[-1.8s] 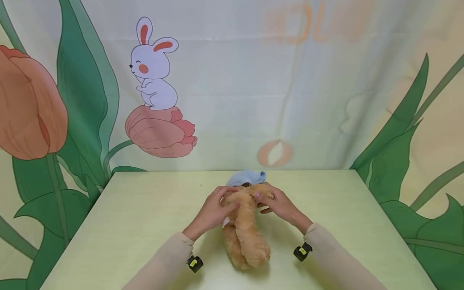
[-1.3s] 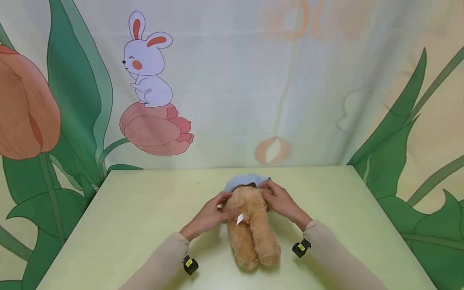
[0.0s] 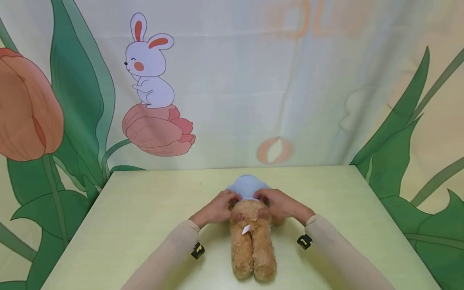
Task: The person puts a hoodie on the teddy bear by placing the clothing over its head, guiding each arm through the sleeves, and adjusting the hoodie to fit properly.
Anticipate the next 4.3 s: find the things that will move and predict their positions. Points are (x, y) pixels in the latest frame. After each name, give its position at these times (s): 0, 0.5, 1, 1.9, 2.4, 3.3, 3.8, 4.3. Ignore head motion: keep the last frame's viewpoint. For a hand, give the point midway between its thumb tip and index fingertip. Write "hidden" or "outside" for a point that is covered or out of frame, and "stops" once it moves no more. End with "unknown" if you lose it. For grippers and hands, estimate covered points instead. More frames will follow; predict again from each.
brown teddy bear: (251, 217) (250, 222) (251, 223) (251, 222) (251, 224) (251, 225) (251, 228) (252, 219)
light blue hoodie: (248, 187) (248, 192) (249, 191) (249, 190) (250, 192) (250, 192) (250, 197) (251, 191)
left hand: (236, 203) (234, 204) (239, 207) (237, 202) (235, 205) (239, 206) (235, 215) (232, 193)
right hand: (249, 200) (249, 202) (248, 207) (250, 198) (253, 202) (252, 205) (258, 216) (258, 192)

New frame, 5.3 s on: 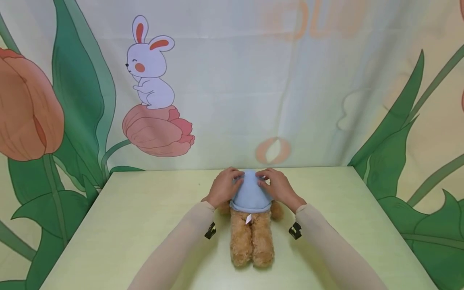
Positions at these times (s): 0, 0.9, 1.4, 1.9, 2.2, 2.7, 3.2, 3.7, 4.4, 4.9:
left hand: (238, 174) (238, 177) (237, 177) (237, 180) (237, 176) (235, 181) (235, 179) (235, 179) (236, 186) (232, 186)
right hand: (249, 175) (247, 178) (246, 177) (246, 180) (246, 176) (247, 180) (246, 179) (246, 179) (245, 185) (248, 185)

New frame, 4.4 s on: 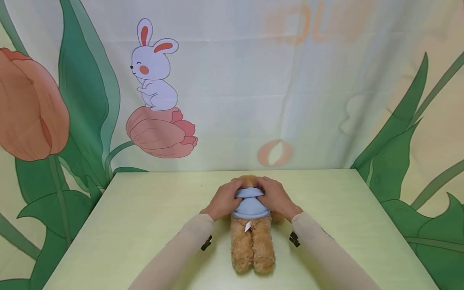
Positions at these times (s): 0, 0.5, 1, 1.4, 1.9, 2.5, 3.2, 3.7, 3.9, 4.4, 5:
brown teddy bear: (251, 222) (250, 219) (253, 218) (250, 218) (245, 213) (250, 208) stops
light blue hoodie: (250, 203) (249, 202) (247, 199) (246, 197) (252, 186) (243, 191) (244, 191) stops
left hand: (238, 187) (235, 188) (231, 199) (233, 195) (234, 193) (231, 207) (226, 199) (245, 194) (243, 195) (246, 198) (248, 198)
right hand: (247, 187) (250, 187) (243, 195) (242, 195) (247, 189) (252, 185) (260, 189) (263, 188) (258, 191) (252, 197) (254, 197)

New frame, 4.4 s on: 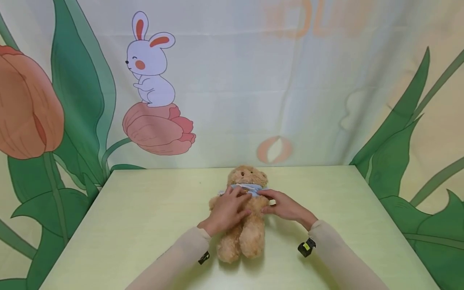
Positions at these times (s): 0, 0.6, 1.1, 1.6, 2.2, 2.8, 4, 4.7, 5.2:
right hand: (250, 194) (252, 194) (255, 193) (252, 195) (255, 191) (254, 189) (265, 190) (260, 187) (264, 188)

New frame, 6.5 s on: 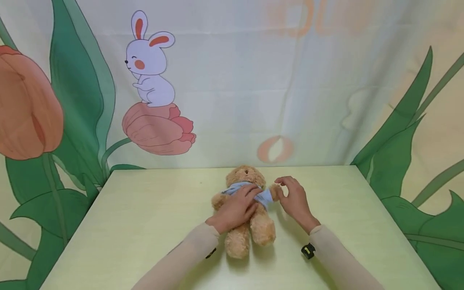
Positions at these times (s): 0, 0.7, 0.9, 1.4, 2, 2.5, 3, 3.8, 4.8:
left hand: (252, 191) (220, 189) (222, 195) (229, 193) (230, 197) (228, 196) (228, 193) (227, 193) (225, 199)
right hand: (264, 182) (244, 190) (243, 190) (242, 192) (238, 193) (238, 197) (237, 196) (237, 198) (234, 199)

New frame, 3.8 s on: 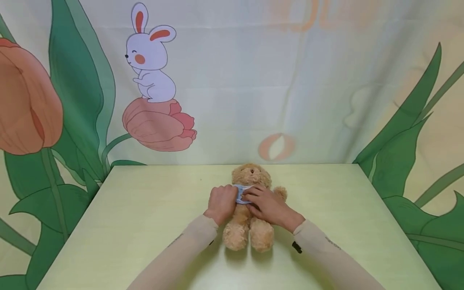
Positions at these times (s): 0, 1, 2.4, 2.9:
left hand: (228, 190) (226, 197) (217, 190) (218, 190)

